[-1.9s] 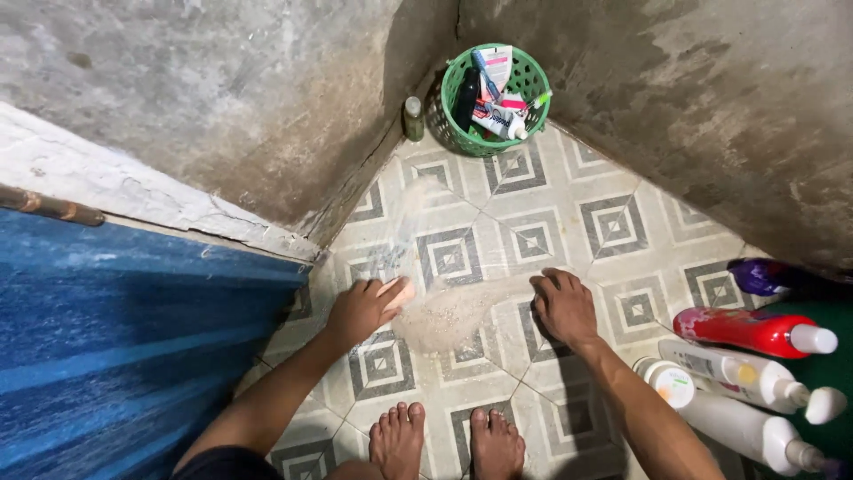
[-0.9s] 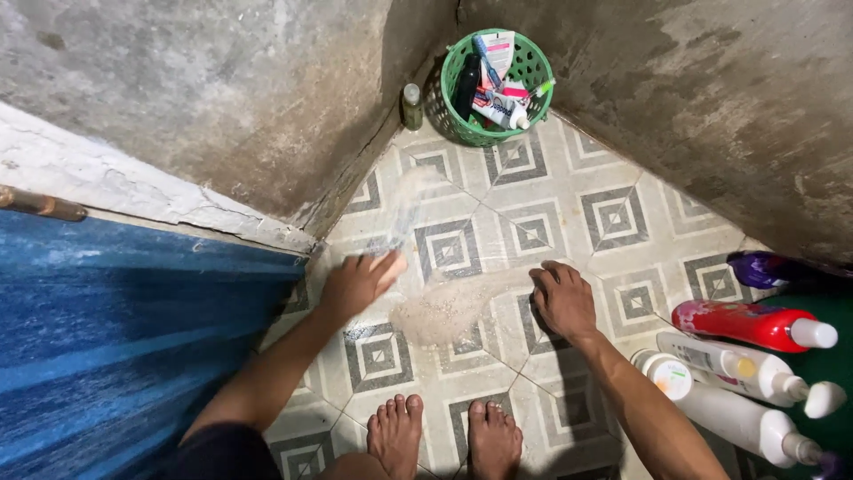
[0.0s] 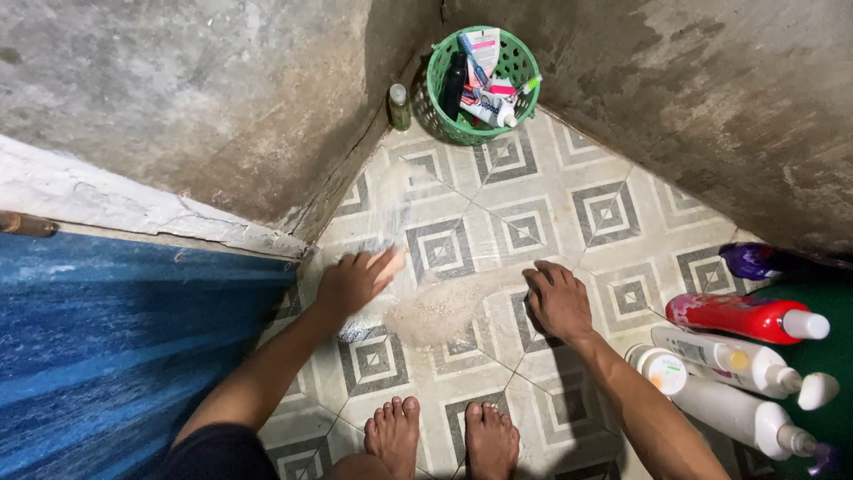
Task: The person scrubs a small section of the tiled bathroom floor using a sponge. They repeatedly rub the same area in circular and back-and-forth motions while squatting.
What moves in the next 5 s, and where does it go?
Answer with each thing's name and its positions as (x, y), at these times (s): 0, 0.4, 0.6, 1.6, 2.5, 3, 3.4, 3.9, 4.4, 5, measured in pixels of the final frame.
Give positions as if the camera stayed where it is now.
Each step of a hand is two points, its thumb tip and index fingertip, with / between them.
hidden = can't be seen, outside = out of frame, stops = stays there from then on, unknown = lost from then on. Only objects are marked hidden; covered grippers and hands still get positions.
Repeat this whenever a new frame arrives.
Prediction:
peach-colored scrubbing sponge: (389, 264) (413, 173) (398, 236) (386, 273) (391, 274) (416, 175) (400, 244) (407, 193) (396, 246) (410, 170)
left hand: (389, 278)/(392, 251) (417, 188)/(416, 159) (401, 246)/(401, 219) (387, 291)/(393, 264) (391, 286)/(396, 262) (421, 187)/(423, 160) (402, 259)/(407, 230) (413, 207)/(415, 180) (399, 259)/(400, 232) (417, 185)/(413, 155)

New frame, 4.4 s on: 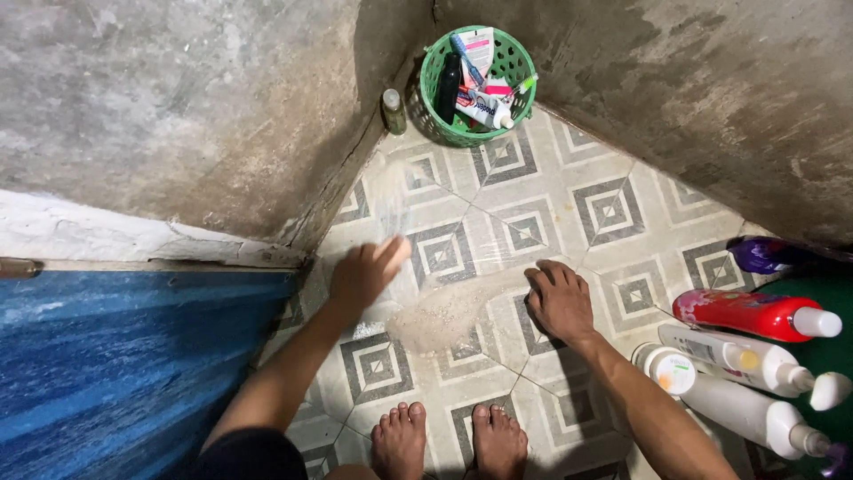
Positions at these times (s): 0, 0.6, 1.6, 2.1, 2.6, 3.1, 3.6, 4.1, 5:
peach-colored scrubbing sponge: (395, 253) (405, 176) (404, 183) (392, 269) (397, 186) (403, 238) (395, 247) (406, 207) (436, 196)
left hand: (398, 267)/(398, 240) (413, 191)/(408, 161) (411, 198)/(409, 167) (398, 280)/(398, 254) (405, 202)/(395, 174) (412, 246)/(407, 222) (400, 258)/(398, 232) (411, 214)/(408, 192) (441, 208)/(443, 182)

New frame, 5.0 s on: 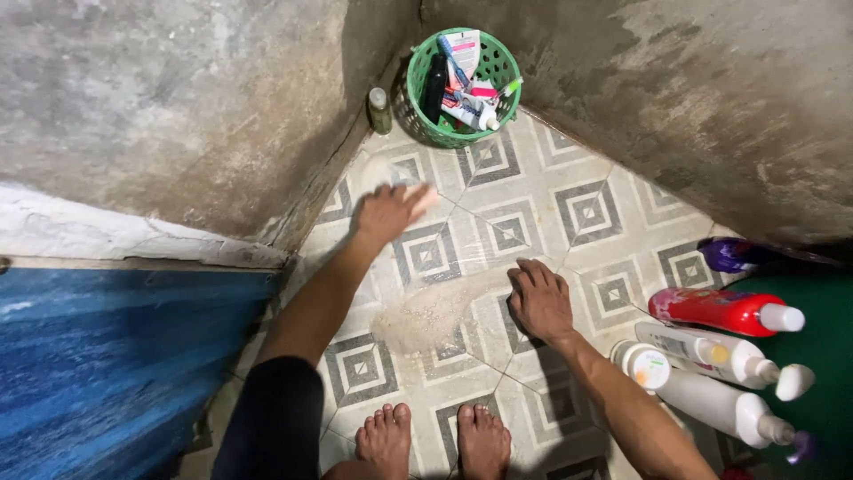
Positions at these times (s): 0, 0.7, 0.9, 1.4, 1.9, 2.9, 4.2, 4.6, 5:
peach-colored scrubbing sponge: (418, 199) (426, 252) (445, 205) (385, 290) (379, 194) (378, 183) (378, 263) (382, 233) (378, 218)
left hand: (424, 210)/(425, 185) (429, 263)/(434, 238) (448, 217)/(451, 191) (387, 307)/(395, 277) (383, 205)/(381, 176) (387, 198)/(380, 169) (384, 278)/(381, 247) (384, 245)/(384, 217) (387, 234)/(381, 204)
right hand: (516, 294)/(510, 276) (516, 296)/(508, 278) (516, 296)/(508, 278) (514, 298)/(508, 279) (516, 296)/(509, 278) (517, 298)/(510, 278) (518, 301)/(509, 280) (508, 268)/(505, 248) (521, 289)/(521, 273)

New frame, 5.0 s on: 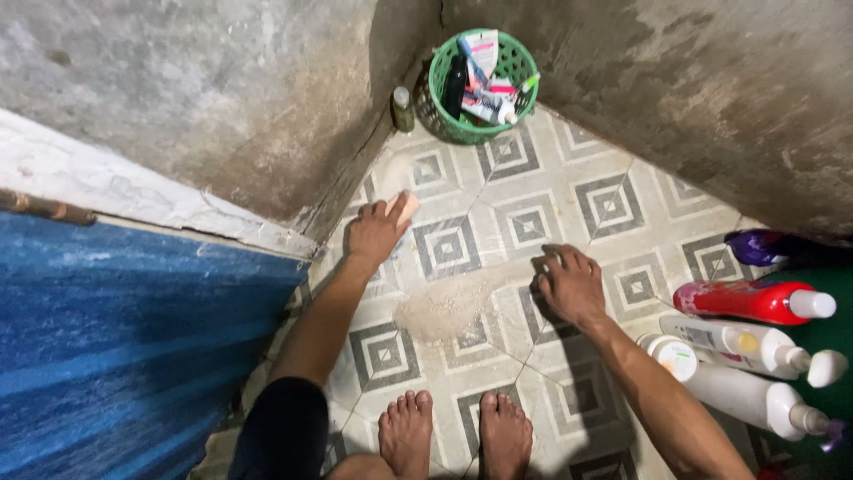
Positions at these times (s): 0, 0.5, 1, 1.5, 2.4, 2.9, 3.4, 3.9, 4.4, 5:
peach-colored scrubbing sponge: (403, 208) (407, 237) (401, 205) (393, 220) (399, 201) (454, 239) (394, 207) (441, 231) (365, 247) (377, 187)
left hand: (410, 223)/(405, 195) (412, 248)/(409, 221) (409, 218)/(402, 191) (401, 230)/(396, 204) (411, 219)/(402, 188) (461, 254)/(462, 225) (405, 222)/(391, 193) (446, 246)/(444, 216) (375, 258)/(362, 231) (390, 195)/(375, 172)
right hand: (541, 278)/(541, 263) (520, 277)/(517, 263) (534, 291)/(531, 277) (519, 283)/(515, 270) (525, 294)/(518, 279) (534, 295)/(527, 280) (546, 300)/(540, 285) (539, 294)/(533, 280) (537, 291)/(532, 278) (532, 296)/(529, 283)

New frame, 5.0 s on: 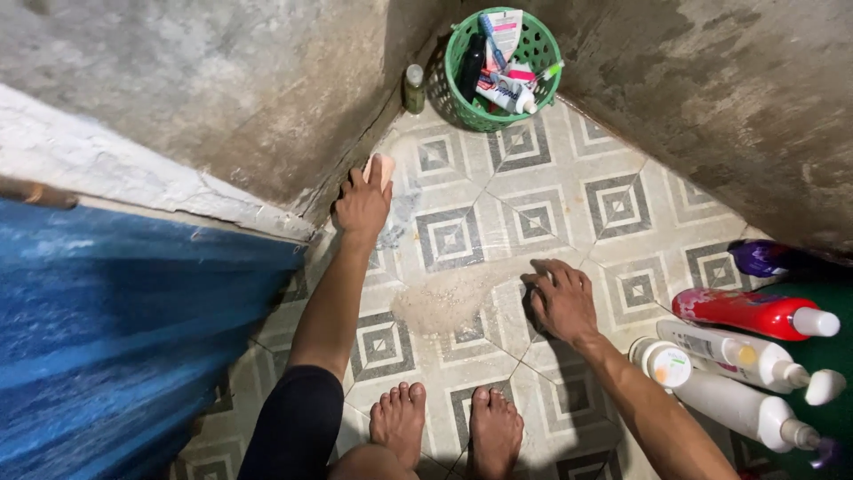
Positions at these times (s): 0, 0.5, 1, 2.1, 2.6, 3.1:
peach-colored scrubbing sponge: (378, 172) (354, 240) (388, 164) (372, 229) (383, 177) (373, 237)
left hand: (392, 181)/(376, 156) (367, 252)/(350, 226) (401, 178)/(388, 151) (385, 242)/(371, 213) (400, 192)/(383, 164) (384, 248)/(369, 221)

